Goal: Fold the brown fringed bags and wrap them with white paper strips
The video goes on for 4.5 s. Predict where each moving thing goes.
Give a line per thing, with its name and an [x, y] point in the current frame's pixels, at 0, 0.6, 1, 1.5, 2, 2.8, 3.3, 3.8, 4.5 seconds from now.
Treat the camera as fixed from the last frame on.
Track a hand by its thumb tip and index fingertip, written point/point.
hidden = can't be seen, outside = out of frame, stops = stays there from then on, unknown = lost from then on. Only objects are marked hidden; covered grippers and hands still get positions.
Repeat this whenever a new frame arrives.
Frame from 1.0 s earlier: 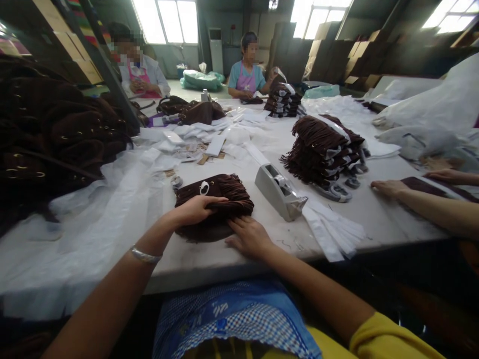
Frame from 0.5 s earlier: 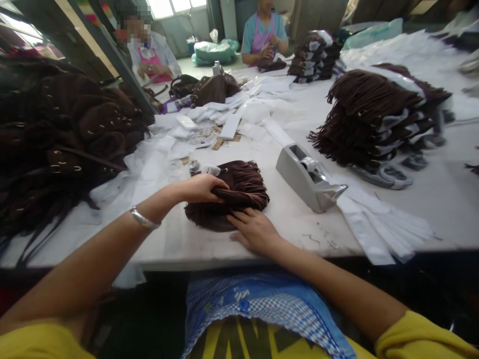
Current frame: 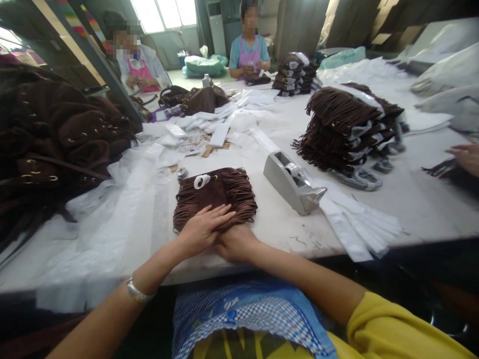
folded white paper sheet: [219, 135] [219, 135] [219, 135] [215, 134] [211, 123] [204, 247] [207, 232] hidden hidden
left hand: [216, 228]/[237, 214] [226, 243]/[238, 227] [223, 233]/[228, 214] [228, 230]/[232, 218] [222, 230]/[232, 221] [192, 230]/[216, 216] [197, 230]/[215, 219] [212, 236]/[217, 221] [217, 239]/[227, 225]
right hand: [209, 246]/[209, 232] [238, 246]/[230, 239] [247, 201]/[244, 202] [213, 133]/[219, 132] [212, 118]/[215, 118] [212, 259]/[203, 253] [220, 234]/[215, 229] [242, 229]/[241, 227] [236, 227]/[227, 227]

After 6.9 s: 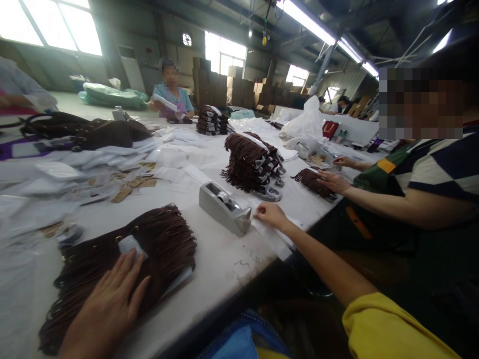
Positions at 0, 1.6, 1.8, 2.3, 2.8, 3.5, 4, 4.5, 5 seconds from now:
long white paper strip: [271, 235] [123, 252] [122, 255] [130, 269] [130, 266] [115, 265] [115, 241] [135, 244] [135, 246]
left hand: [133, 290]/[150, 261] [119, 278]/[119, 246] [115, 280]/[100, 246] [123, 282]/[136, 250] [125, 289]/[141, 250] [132, 284]/[145, 251] [124, 292]/[143, 252] [126, 286]/[141, 255] [117, 297]/[144, 256]
right hand: [254, 216]/[257, 215] [110, 242]/[112, 228] [103, 254]/[106, 236] [87, 242]/[100, 229] [94, 235]/[119, 239] [65, 231]/[67, 235] [78, 178]/[75, 167] [123, 207]/[117, 206] [151, 201]/[164, 206]

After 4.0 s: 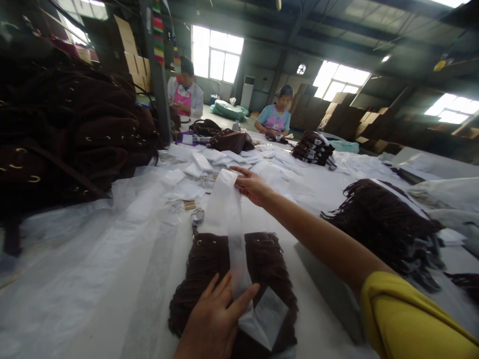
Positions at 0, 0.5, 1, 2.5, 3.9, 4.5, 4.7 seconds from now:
brown fringed bag: [234, 293] [234, 293] [234, 293] [240, 304] [248, 257] [253, 262] [253, 258]
long white paper strip: [237, 254] [237, 257] [238, 262] [246, 289] [240, 271] [250, 268] [255, 277]
left hand: [227, 314]/[255, 286] [230, 309]/[252, 287] [222, 316]/[253, 288] [230, 332]/[262, 324] [241, 279]/[246, 250] [254, 278]/[255, 259] [257, 286]/[261, 258]
right hand: [229, 182]/[228, 171] [230, 209]/[226, 206] [256, 219]/[263, 229] [245, 244]/[242, 242] [245, 264]/[239, 267] [292, 298]/[285, 276] [283, 355]/[268, 345]

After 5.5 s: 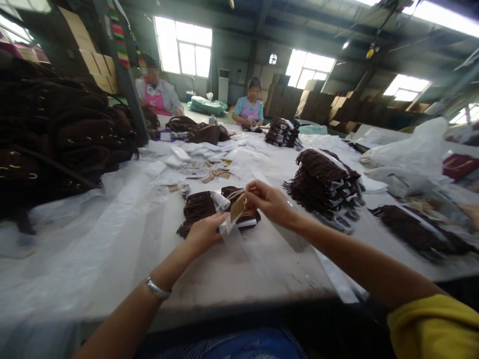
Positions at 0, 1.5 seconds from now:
brown fringed bag: [219, 211] [216, 225]
long white paper strip: [223, 211] [220, 230]
left hand: [226, 232]/[231, 214] [211, 254]/[226, 227]
right hand: [244, 196]/[243, 196] [254, 278]/[247, 269]

